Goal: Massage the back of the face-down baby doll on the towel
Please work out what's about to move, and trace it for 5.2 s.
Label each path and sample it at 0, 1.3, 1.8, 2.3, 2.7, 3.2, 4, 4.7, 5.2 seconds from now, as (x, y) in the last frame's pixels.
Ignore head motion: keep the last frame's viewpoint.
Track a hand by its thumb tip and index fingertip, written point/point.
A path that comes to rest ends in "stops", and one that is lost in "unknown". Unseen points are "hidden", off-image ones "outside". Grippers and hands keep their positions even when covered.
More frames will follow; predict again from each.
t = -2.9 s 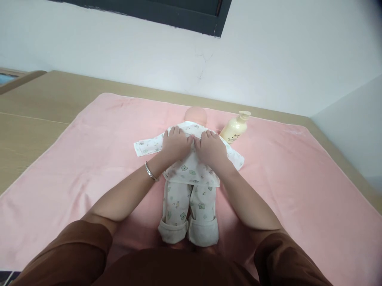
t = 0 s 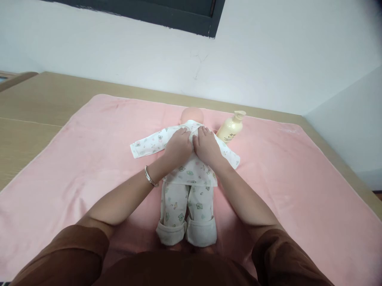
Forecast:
left hand: (187, 139)/(192, 139) (187, 135)/(184, 129) (190, 142)/(189, 132) (188, 139)/(188, 133) (186, 134)/(186, 130) (187, 136)/(187, 128) (192, 145)/(195, 136) (190, 142)/(192, 134) (185, 134)/(187, 128)
right hand: (196, 136)/(197, 130) (192, 140)/(193, 129) (194, 134)/(197, 126) (195, 135)/(198, 126) (192, 143)/(193, 131) (194, 137)/(195, 126) stops

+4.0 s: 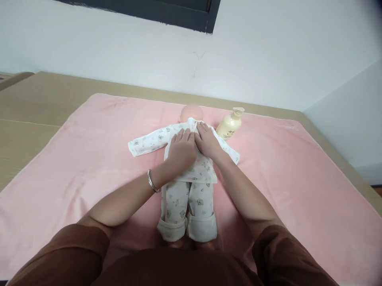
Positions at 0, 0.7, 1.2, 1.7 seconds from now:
left hand: (191, 143)/(193, 134) (189, 140)/(190, 131) (184, 132)/(186, 126) (152, 108)/(154, 98)
right hand: (194, 133)/(196, 124) (194, 134)/(195, 125) (192, 134)/(192, 124) (188, 138)/(187, 125)

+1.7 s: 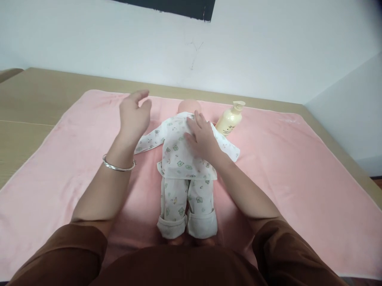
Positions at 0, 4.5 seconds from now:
left hand: (148, 104)/(150, 92) (146, 86)/(158, 86)
right hand: (186, 134)/(185, 121) (366, 34)/(372, 16)

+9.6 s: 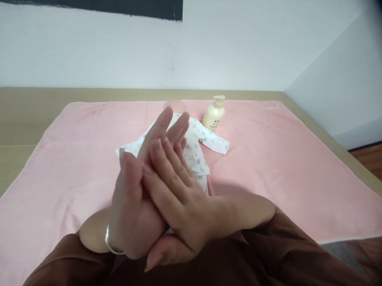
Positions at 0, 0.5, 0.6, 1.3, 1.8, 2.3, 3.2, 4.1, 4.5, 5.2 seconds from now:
right hand: (139, 266)/(126, 179) (163, 168)/(147, 154) (166, 156)/(154, 148) (169, 146)/(164, 147) (171, 141)/(167, 129) (173, 138)/(167, 129) (183, 125)/(186, 119) (178, 137)/(180, 126) (180, 129)/(185, 120) (178, 133)/(183, 125)

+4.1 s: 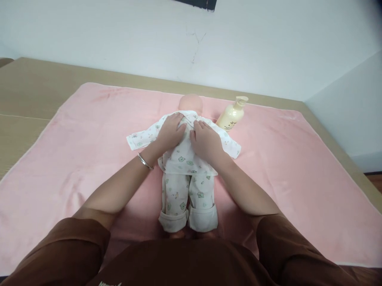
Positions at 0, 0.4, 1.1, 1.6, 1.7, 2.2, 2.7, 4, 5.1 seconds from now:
left hand: (184, 125)/(185, 117) (190, 131)/(189, 122) (188, 126)/(185, 119) (185, 124)/(179, 122) (185, 124)/(179, 125) (184, 122)/(181, 123) (192, 125)/(187, 129) (185, 126)/(186, 125) (184, 123)/(183, 117)
right hand: (191, 132)/(194, 121) (194, 125)/(199, 116) (191, 128)/(196, 120) (190, 125)/(197, 117) (191, 125)/(197, 118) (192, 130)/(199, 132) (195, 130)/(198, 131) (191, 127)/(194, 118) (192, 127)/(194, 121)

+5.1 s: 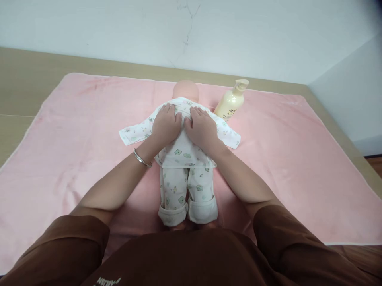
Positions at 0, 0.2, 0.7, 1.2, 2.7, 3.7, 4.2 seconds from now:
left hand: (179, 114)/(178, 107) (179, 113)/(177, 107) (180, 115)/(178, 111) (184, 122)/(180, 119) (184, 120)/(183, 119) (183, 115)/(177, 113) (183, 115)/(177, 114)

